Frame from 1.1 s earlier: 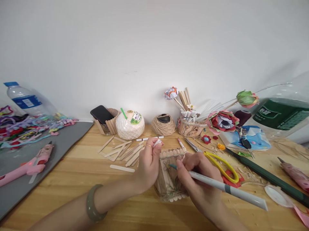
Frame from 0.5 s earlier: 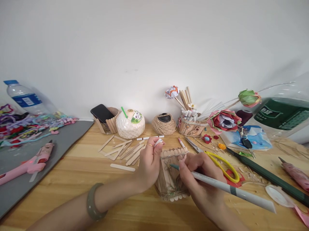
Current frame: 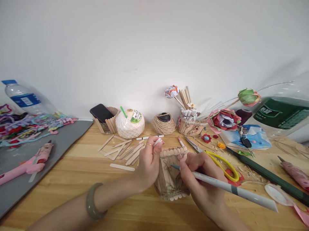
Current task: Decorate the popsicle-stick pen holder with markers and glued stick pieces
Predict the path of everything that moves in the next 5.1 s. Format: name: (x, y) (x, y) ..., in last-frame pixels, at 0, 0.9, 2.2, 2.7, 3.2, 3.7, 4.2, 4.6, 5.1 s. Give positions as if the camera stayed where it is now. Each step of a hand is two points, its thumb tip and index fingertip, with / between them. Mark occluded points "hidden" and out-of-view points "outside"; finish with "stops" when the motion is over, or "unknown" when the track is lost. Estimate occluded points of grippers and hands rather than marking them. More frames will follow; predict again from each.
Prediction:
popsicle-stick pen holder: (171, 174) (172, 174) (171, 175) (171, 175) (171, 175) (171, 174) (172, 174) (169, 165) (172, 161)
white marker with green tip: (225, 187) (225, 187) (223, 187) (223, 186) (224, 187) (224, 188) (232, 184) (231, 167) (238, 164)
white marker cap: (158, 141) (158, 141) (158, 141) (158, 141) (158, 141) (158, 142) (158, 141) (154, 136) (156, 151)
left hand: (159, 142)/(162, 145) (160, 141)/(163, 146) (160, 142)/(162, 146) (160, 142)/(162, 146) (160, 142)/(162, 146) (160, 142)/(162, 146) (159, 142)/(163, 144) (155, 137)/(157, 138) (158, 153)/(159, 148)
right hand: (178, 162)/(193, 177) (179, 162)/(192, 177) (178, 163)/(192, 178) (177, 162)/(192, 176) (178, 162)/(193, 177) (177, 164)/(191, 177) (186, 157)/(198, 172) (195, 150)/(205, 163) (203, 149)/(215, 163)

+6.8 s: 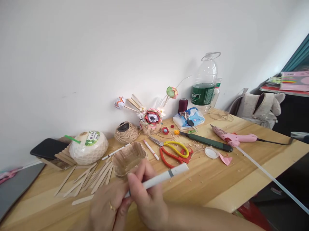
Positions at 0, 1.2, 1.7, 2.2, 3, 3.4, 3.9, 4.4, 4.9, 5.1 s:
popsicle-stick pen holder: (129, 160) (129, 160) (129, 160) (129, 160) (131, 162) (128, 170) (133, 181) (139, 173) (126, 183) (121, 179)
white marker with green tip: (158, 179) hidden hidden hidden (154, 148) (150, 165) stops

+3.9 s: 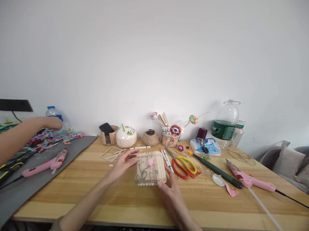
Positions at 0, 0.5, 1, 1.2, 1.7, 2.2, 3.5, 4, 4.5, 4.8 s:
popsicle-stick pen holder: (150, 168) (156, 164) (148, 164) (145, 160) (148, 165) (152, 160) (151, 158) stops
left hand: (138, 157)/(139, 153) (151, 187)/(137, 169) (134, 169)/(147, 160) (132, 163)/(150, 163) (139, 165)/(154, 166) (122, 162)/(128, 163) unknown
right hand: (160, 180)/(163, 166) (164, 182)/(166, 165) (164, 202)/(172, 175) (164, 188)/(175, 169) (159, 186)/(166, 149) (160, 172)/(159, 149) unknown

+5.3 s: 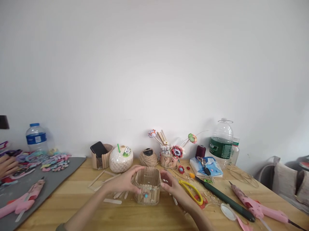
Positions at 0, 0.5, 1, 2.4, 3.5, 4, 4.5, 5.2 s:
popsicle-stick pen holder: (147, 186) (147, 185) (149, 180) (149, 185) (149, 182) (150, 183) (152, 183) (156, 180)
left hand: (142, 195)/(147, 168) (141, 184)/(149, 167) (146, 165)/(146, 163) (151, 173)/(154, 167) (150, 176)/(149, 175) (152, 176)/(149, 176) (153, 174)/(149, 175) (145, 156)/(148, 155)
right hand: (161, 184)/(156, 174) (159, 181)/(158, 174) (160, 177)/(157, 170) (154, 179)/(158, 169) (147, 199)/(157, 167) (147, 198)/(158, 167) (145, 201)/(160, 168) (158, 193)/(166, 161)

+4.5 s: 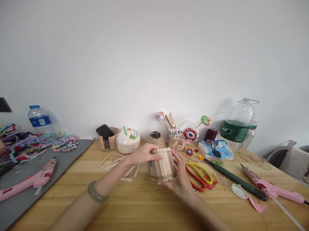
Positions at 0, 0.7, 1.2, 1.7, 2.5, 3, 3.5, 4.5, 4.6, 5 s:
popsicle-stick pen holder: (162, 165) (166, 161) (171, 156) (176, 150) (171, 158) (171, 159) (170, 161) (164, 158) (164, 158) (161, 156)
white marker with green tip: (185, 174) (185, 174) (185, 174) (185, 174) (185, 174) (185, 174) (185, 174) (185, 174) (180, 163) (178, 163)
left hand: (165, 158)/(160, 158) (155, 139)/(157, 138) (161, 173)/(165, 162) (167, 161)/(165, 144) (167, 164)/(157, 152) (168, 165)/(159, 155) (171, 175)/(161, 152) (164, 170)/(152, 144) (164, 171)/(152, 145) (160, 168)/(150, 143)
right hand: (157, 182)/(172, 152) (170, 175)/(177, 145) (177, 163)/(178, 147) (187, 158)/(185, 145) (180, 165)/(180, 150) (180, 166)/(179, 152) (179, 169)/(178, 154) (184, 170)/(180, 166) (184, 175)/(178, 168) (184, 175)/(178, 168)

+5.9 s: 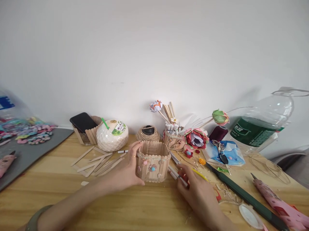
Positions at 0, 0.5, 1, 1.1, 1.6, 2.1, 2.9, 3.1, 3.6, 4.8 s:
white marker with green tip: (179, 177) (169, 150) (174, 125) hidden hidden hidden hidden hidden hidden hidden
left hand: (144, 182)/(142, 142) (144, 179)/(145, 147) stops
right hand: (182, 178)/(177, 168) (189, 166)/(180, 156) (186, 117)/(180, 115) (185, 116)/(180, 114) (187, 116)/(184, 121) (177, 127)/(176, 132) (174, 125)/(168, 126) (176, 124)/(171, 126) (179, 123)/(176, 127) (171, 112)/(171, 112)

